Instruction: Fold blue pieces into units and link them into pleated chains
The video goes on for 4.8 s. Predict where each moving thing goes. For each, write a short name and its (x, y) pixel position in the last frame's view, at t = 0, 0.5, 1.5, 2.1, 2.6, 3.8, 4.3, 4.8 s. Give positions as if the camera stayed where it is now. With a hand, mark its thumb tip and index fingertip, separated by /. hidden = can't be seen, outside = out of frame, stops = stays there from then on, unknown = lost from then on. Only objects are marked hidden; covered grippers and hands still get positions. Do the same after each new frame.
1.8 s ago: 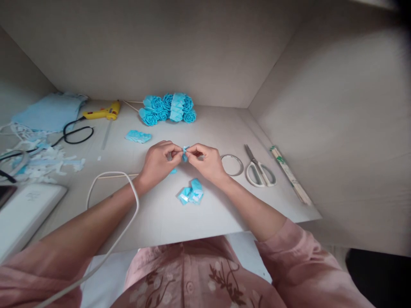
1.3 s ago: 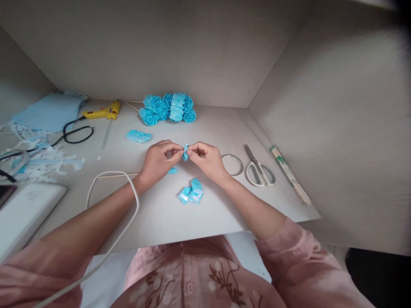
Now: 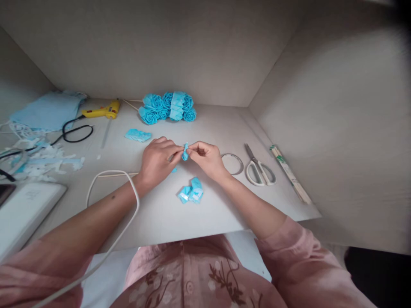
folded blue petal unit: (185, 153) (184, 153) (184, 155) (184, 154) (184, 154) (192, 142) (190, 145) (189, 147)
left hand: (182, 150)/(184, 153) (179, 151)/(177, 157) (180, 151)/(179, 157) (180, 151)/(181, 156) (181, 150)/(182, 155) (88, 103)/(94, 105) (60, 144)/(47, 148) (134, 128)/(127, 135)
right hand: (186, 151)/(187, 153) (185, 152)/(185, 154) (185, 153)/(185, 155) (185, 152)/(185, 154) (185, 152)/(186, 154) (196, 142)/(195, 143) (193, 145)/(192, 143) (193, 145)/(190, 142)

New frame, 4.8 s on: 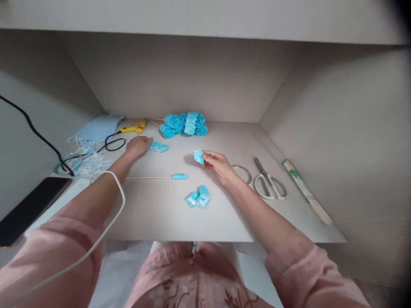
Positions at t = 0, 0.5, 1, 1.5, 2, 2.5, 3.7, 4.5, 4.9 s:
pleated blue petal chain: (159, 147) (185, 156) (198, 163) (201, 172) (201, 172) (201, 158) (192, 152) stops
left hand: (155, 140)/(149, 145) (186, 143)/(183, 146) (189, 139)/(196, 151) (197, 165)/(196, 151) (196, 160)/(193, 141) (199, 161)/(201, 167) (192, 157)/(189, 163) (197, 160)/(194, 161) (196, 158)/(192, 155)
right hand: (201, 155)/(200, 152) (205, 155)/(203, 156) (207, 151)/(205, 151) (206, 154)/(205, 155) (201, 161)/(200, 161) (206, 149)/(206, 148) (196, 162)/(197, 163) (197, 161)/(198, 162) (207, 146)/(202, 153)

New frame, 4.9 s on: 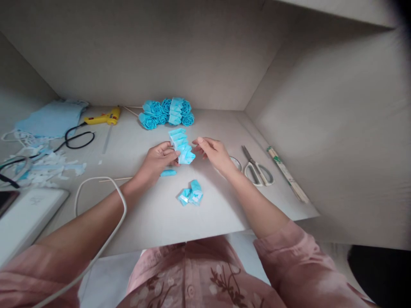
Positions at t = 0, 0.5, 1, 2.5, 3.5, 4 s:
folded blue petal unit: (187, 157) (185, 160) (185, 159) (177, 162) stops
left hand: (186, 152)/(180, 149) (187, 155)/(182, 151) (182, 153)/(178, 144) (165, 148)/(169, 139) (162, 147)/(169, 146) (170, 148)/(172, 153)
right hand: (197, 138)/(192, 145) (184, 156)/(186, 157) (190, 152)/(190, 157) (189, 151)/(193, 162) (186, 159)/(197, 168) (189, 164)/(199, 169)

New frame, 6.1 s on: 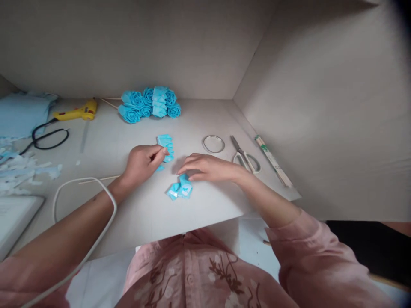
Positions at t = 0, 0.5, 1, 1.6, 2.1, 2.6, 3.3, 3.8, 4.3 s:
folded blue petal unit: (184, 181) (183, 161) (175, 147) (183, 143) (176, 147) (176, 152) (168, 148) (167, 149) (171, 144)
pointed blue petal unit: (185, 190) (180, 167) (169, 154) (172, 155) (181, 181) stops
white tape backing strip: hidden hidden hidden hidden (176, 147) (172, 147) (166, 147) (165, 147) hidden
left hand: (166, 151)/(164, 161) (169, 151)/(170, 161) (170, 147)/(168, 153) (173, 154)/(172, 151) (172, 149)/(168, 160) (173, 156)/(169, 160) (164, 142)/(163, 152) (171, 148)/(166, 155) (169, 151)/(170, 153)
right hand: (189, 177)/(177, 176) (193, 160)/(190, 159) (183, 143)/(180, 143) (186, 137)/(183, 130) (179, 141)/(178, 132) (172, 153)/(170, 141) (175, 152)/(178, 154) (173, 152)/(176, 155) (176, 148)/(177, 152)

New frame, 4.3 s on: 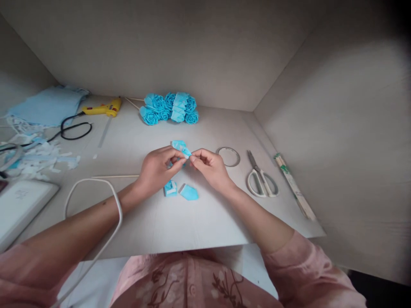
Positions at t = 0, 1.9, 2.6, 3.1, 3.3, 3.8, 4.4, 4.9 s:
folded blue petal unit: (185, 152) (192, 146) (194, 173) (191, 160) stops
left hand: (182, 159)/(182, 161) (117, 124)/(119, 130) (104, 144)/(106, 132) (188, 158)/(184, 165) (186, 157)/(180, 162) (187, 159)/(183, 164) (181, 157)/(179, 157) (184, 162)/(185, 162)
right hand: (190, 158)/(190, 161) (199, 151)/(199, 153) (200, 171)/(202, 175) (199, 159)/(199, 163) (197, 155)/(196, 162) (188, 164)/(193, 167) (189, 161)/(194, 167) (189, 164)/(199, 169)

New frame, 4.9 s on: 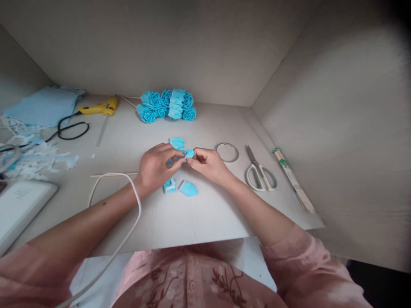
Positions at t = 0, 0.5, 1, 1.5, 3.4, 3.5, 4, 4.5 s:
folded blue petal unit: (189, 154) (189, 156) (189, 156) (190, 156) (192, 148) (191, 147) (192, 146) (188, 149)
right hand: (187, 160)/(198, 165) (188, 161)/(198, 166) (188, 160)/(197, 166) (188, 161)/(196, 166) (192, 153)/(194, 158) (192, 153)/(194, 158) (193, 152)/(194, 156) (199, 147)/(193, 144)

